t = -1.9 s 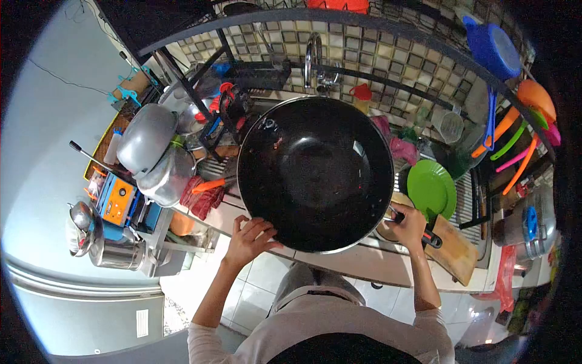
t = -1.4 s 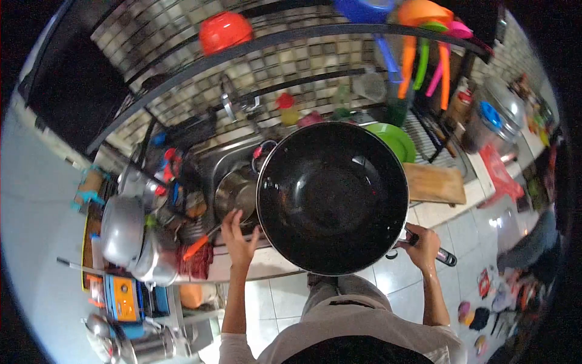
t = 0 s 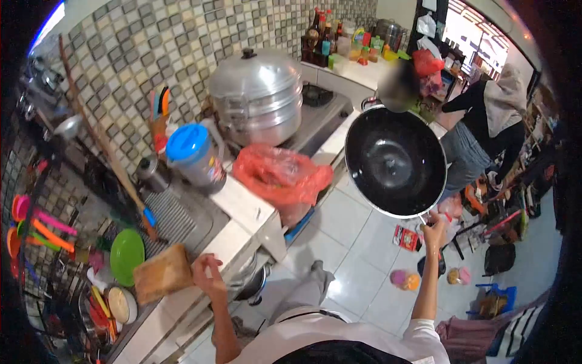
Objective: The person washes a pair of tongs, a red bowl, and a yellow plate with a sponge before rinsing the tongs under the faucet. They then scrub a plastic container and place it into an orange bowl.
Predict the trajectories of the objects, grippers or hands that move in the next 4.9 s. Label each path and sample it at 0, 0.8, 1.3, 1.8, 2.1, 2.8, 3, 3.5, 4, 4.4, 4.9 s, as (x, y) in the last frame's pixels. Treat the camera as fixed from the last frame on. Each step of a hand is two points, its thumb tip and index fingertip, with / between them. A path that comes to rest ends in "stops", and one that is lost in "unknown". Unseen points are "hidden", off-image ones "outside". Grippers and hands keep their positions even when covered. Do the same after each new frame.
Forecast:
black wok: (395, 162) (336, 86) (315, 79) (316, 79) (316, 79) (316, 79) hidden hidden hidden hidden hidden
left hand: (210, 257)/(211, 257) (291, 149)/(290, 150) (317, 143)/(315, 146) (321, 139)/(319, 140) (316, 161)/(313, 163) (288, 350)/(283, 352) outside outside outside outside (98, 353)/(101, 348)
right hand: (423, 226)/(429, 212) (365, 113)/(365, 108) (342, 98)/(342, 93) (340, 93)/(338, 93) (343, 82)/(345, 76) (225, 227)/(213, 215) (194, 270)/(182, 263) (120, 330)/(110, 327) (103, 334)/(97, 328) (106, 324)/(100, 316) (94, 326)/(97, 323)

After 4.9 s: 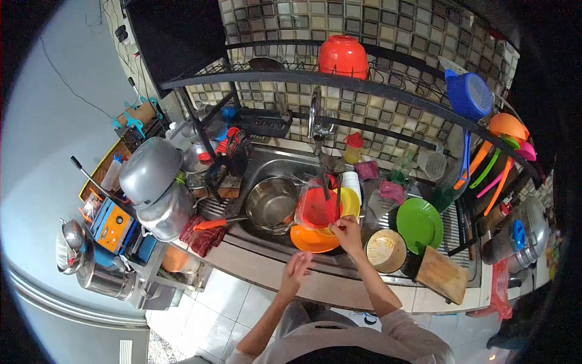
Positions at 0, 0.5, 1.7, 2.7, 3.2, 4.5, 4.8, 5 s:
metal tongs with red handle: (332, 202) (310, 211) (299, 197) (298, 199) (291, 201) (289, 215) (285, 219) (292, 217)
pink sponge: (392, 191) (392, 191) (392, 191) (392, 191) (392, 191) (388, 188) (391, 174) (323, 199)
left hand: (306, 258)/(309, 255) (312, 223)/(317, 225) (287, 202)/(298, 218) (286, 204)/(295, 218) (279, 208)/(286, 225) (281, 242)/(275, 227) stops
right hand: (329, 228)/(334, 229) (325, 234)/(323, 233) (326, 134)/(336, 130) (331, 125)/(338, 122) (331, 128)/(339, 121) (389, 199)/(390, 178) (391, 185)/(396, 169) (326, 202)/(329, 194)

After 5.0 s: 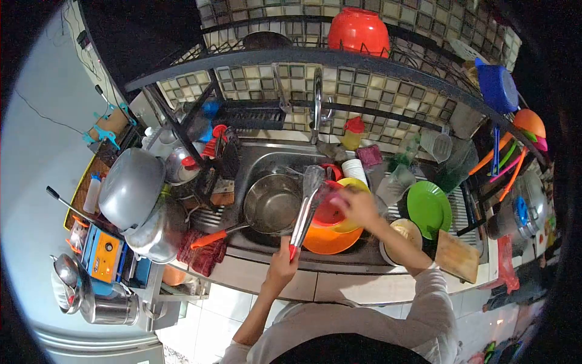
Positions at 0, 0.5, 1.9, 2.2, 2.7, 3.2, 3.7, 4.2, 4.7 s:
metal tongs with red handle: (303, 221) (300, 240) (299, 234) (299, 233) (299, 232) (301, 231) (300, 232) (299, 233) (304, 242)
pink sponge: (336, 198) (321, 204) (315, 215) (313, 215) (314, 214) (318, 212) (321, 206) (348, 173) (308, 215)
left hand: (298, 249)/(291, 240) (295, 273)/(286, 259) (296, 264)/(288, 255) (297, 263)/(289, 253) (296, 262)/(290, 253) (298, 261)/(291, 252) (296, 262)/(289, 253) (300, 263)/(288, 254) (309, 265)/(303, 261)
right hand: (340, 201)/(341, 192) (324, 214)/(321, 208) (321, 212)/(314, 204) (320, 215)/(312, 208) (323, 216)/(313, 207) (325, 223)/(315, 214) (326, 224)/(316, 216) (347, 180)/(347, 169) (328, 217)/(316, 206)

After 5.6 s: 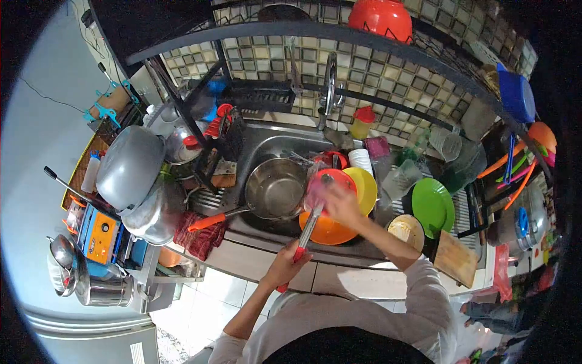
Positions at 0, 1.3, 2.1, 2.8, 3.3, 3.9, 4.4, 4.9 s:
metal tongs with red handle: (308, 228) (311, 224) (306, 222) (307, 227) (309, 223) (307, 221) (297, 208) (304, 215)
pink sponge: (316, 191) (339, 170) (327, 175) (313, 196) (323, 178) (324, 179) (350, 180) (338, 192)
left hand: (311, 256)/(304, 250) (312, 256)/(306, 251) (308, 255)/(304, 251) (308, 258)/(303, 250) (309, 256)/(303, 245) (308, 251)/(303, 241) (302, 236)/(286, 220) (297, 239)/(293, 234)
right hand: (326, 201)/(319, 188) (338, 182)/(336, 169) (334, 194)/(325, 179) (327, 199)/(319, 186) (329, 197)/(322, 182) (328, 200)/(320, 185) (346, 182)/(348, 172) (336, 192)/(338, 181)

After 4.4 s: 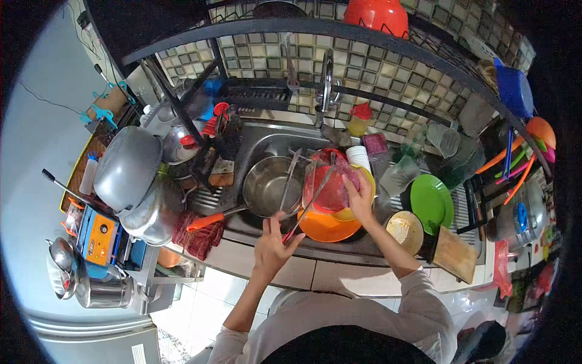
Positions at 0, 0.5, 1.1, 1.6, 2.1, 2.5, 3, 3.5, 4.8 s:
metal tongs with red handle: (295, 206) (303, 213) (301, 217) (295, 215) (297, 215) (299, 217) (295, 213) (294, 217) (284, 209)
pink sponge: (348, 177) (336, 189) (317, 204) (324, 184) (328, 176) (325, 188) (346, 163) (326, 176) (331, 185)
left hand: (300, 234)/(284, 217) (295, 236)/(292, 232) (300, 241)/(295, 240) (294, 247)/(291, 236) (295, 247)/(292, 233) (298, 248)/(298, 233) (295, 238)/(298, 226) (298, 239)/(292, 238) (274, 225)/(270, 224)
right hand: (344, 179)/(345, 168) (334, 189)/(336, 178) (324, 210)/(318, 202) (319, 195)/(318, 183) (326, 190)/(321, 181) (327, 191)/(323, 181) (346, 177)/(345, 161) (334, 186)/(328, 172) (333, 189)/(334, 180)

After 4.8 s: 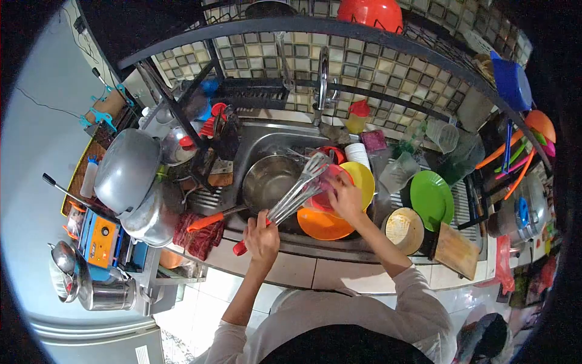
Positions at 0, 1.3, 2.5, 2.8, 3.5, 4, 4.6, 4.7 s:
metal tongs with red handle: (283, 207) (288, 197) (304, 188) (299, 189) (302, 188) (309, 190) stops
pink sponge: (329, 183) (400, 174) stops
left hand: (273, 224)/(269, 223) (284, 212)/(293, 215) (300, 194)/(306, 200) (297, 193)/(303, 200) (299, 192)/(305, 199) (306, 195)/(312, 202) stops
right hand: (332, 187)/(333, 178) (330, 97)/(336, 96) (315, 139)/(309, 138) (310, 133)/(307, 132) (306, 150)/(310, 137) (315, 143)/(317, 136) (312, 151)/(315, 137) (311, 152)/(315, 138)

